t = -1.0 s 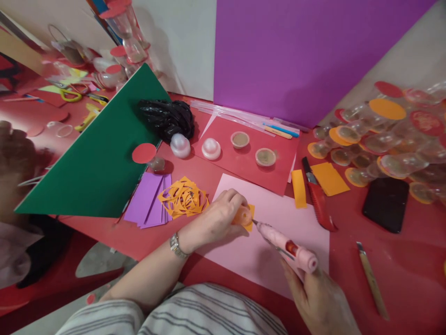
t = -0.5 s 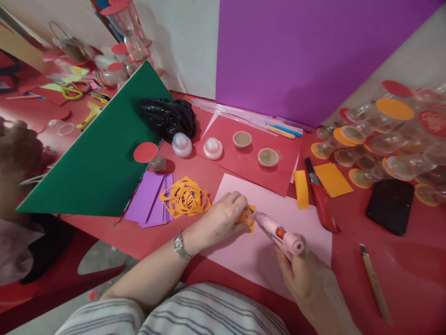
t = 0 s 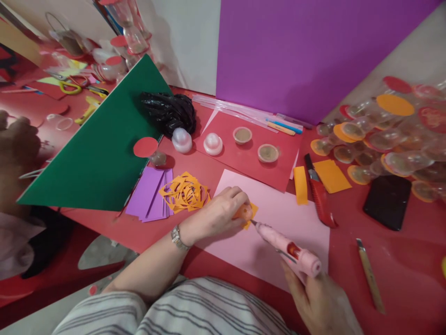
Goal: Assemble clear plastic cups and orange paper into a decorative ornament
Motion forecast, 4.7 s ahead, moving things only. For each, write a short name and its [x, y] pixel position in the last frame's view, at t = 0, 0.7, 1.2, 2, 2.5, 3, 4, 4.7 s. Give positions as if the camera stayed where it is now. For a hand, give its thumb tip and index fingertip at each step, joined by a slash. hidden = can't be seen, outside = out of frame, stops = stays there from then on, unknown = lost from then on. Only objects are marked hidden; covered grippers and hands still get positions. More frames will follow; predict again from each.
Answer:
pink hot glue gun: [291, 252] [281, 234] [280, 233] [279, 232] [289, 251] [290, 250] [293, 248] [280, 227]
left hand: [243, 217]/[247, 212] [248, 224]/[244, 212] [245, 218]/[245, 211] [247, 222]/[242, 212] [244, 219]/[245, 211] [244, 218]/[240, 209] [242, 219]/[246, 208] [249, 228]/[241, 211]
right hand: [284, 265]/[285, 257] [275, 245]/[281, 240] unknown

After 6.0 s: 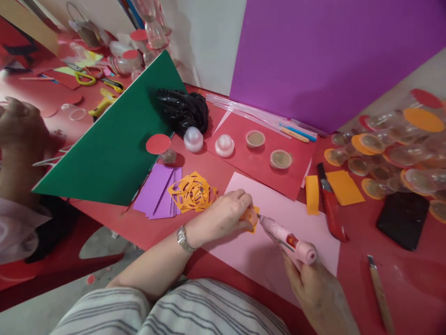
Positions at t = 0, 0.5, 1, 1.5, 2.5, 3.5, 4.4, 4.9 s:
pink hot glue gun: [291, 242] [306, 257] [293, 241] [294, 257] [293, 241] [290, 235] [303, 251] [292, 237]
left hand: [251, 225]/[247, 215] [253, 231]/[258, 212] [256, 230]/[252, 220] [256, 227]/[252, 218] [255, 226]/[251, 218] [256, 230]/[252, 217] [256, 235]/[251, 213] [251, 224]/[251, 217]
right hand: [283, 252]/[287, 248] [300, 272]/[301, 264] [286, 253]/[291, 246] [290, 273]/[291, 265] [286, 252]/[289, 246] [284, 247]/[289, 243] [294, 271]/[298, 258] [285, 248]/[289, 244]

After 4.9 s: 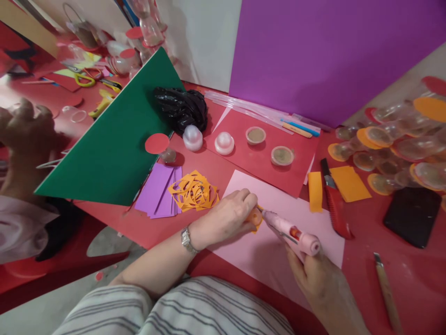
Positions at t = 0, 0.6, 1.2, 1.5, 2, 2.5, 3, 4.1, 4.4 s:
pink hot glue gun: [294, 234] [312, 252] [299, 236] [315, 241] [293, 231] [311, 257] [297, 243] [299, 243] [291, 229]
right hand: [287, 246]/[292, 242] [303, 271]/[307, 261] [291, 252]/[296, 245] [299, 253]/[306, 248] [285, 246]/[294, 243] [300, 272]/[303, 265] [291, 257]/[296, 250] [292, 256]/[296, 249] [284, 244]/[290, 239]

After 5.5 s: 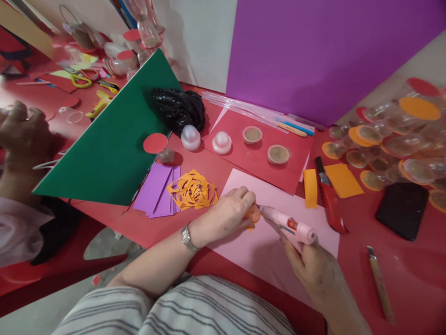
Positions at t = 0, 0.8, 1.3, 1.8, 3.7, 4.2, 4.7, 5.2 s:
pink hot glue gun: [290, 225] [305, 242] [292, 228] [311, 246] hidden outside stops
clear plastic cup on orange paper square: [253, 214] [253, 212] [255, 212] [254, 215] [270, 216] [267, 211] [274, 217] [271, 217]
left hand: [251, 220]/[250, 212] [258, 232]/[254, 208] [255, 221]/[252, 213] [253, 228]/[255, 207] [272, 233]/[264, 207] [272, 236]/[267, 180] [280, 248]/[271, 188] [279, 244]/[272, 193]
right hand: [283, 241]/[289, 236] [294, 259]/[301, 254] [283, 242]/[290, 237] [302, 264]/[307, 257] unknown

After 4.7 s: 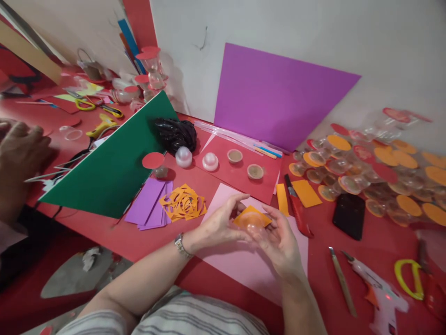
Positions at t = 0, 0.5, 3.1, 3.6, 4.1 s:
clear plastic cup on orange paper square: [253, 221] [251, 222] [240, 204] [240, 201] [233, 197]
red-handled scissors: [432, 282] hidden hidden hidden [326, 231]
left hand: [257, 245]/[250, 197] [257, 243]/[251, 202] [251, 219]/[240, 202] [243, 207]/[236, 198] [235, 203]/[231, 195]

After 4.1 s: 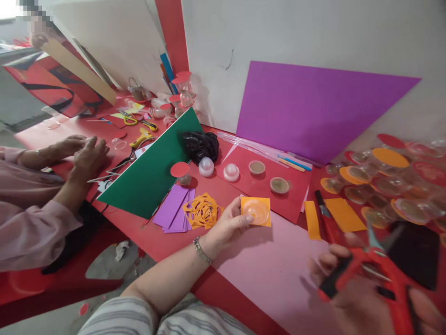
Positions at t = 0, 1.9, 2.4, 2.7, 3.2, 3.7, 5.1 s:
clear plastic cup on orange paper square: [256, 211] [264, 220] [264, 220] [267, 222] [265, 221] [266, 224] [263, 227]
red-handled scissors: [376, 265] [283, 255] stops
left hand: [258, 218]/[253, 208] [271, 229]/[263, 217] [270, 228]/[264, 217] [273, 230]/[266, 218] [271, 228]/[266, 216] [273, 233]/[267, 219] [267, 240]/[267, 221]
right hand: [365, 268]/[338, 232] [268, 252]/[262, 247] [269, 252]/[264, 251] [270, 253]/[264, 244] [270, 250]/[262, 251] [270, 251]/[268, 254] [269, 254]/[273, 263]

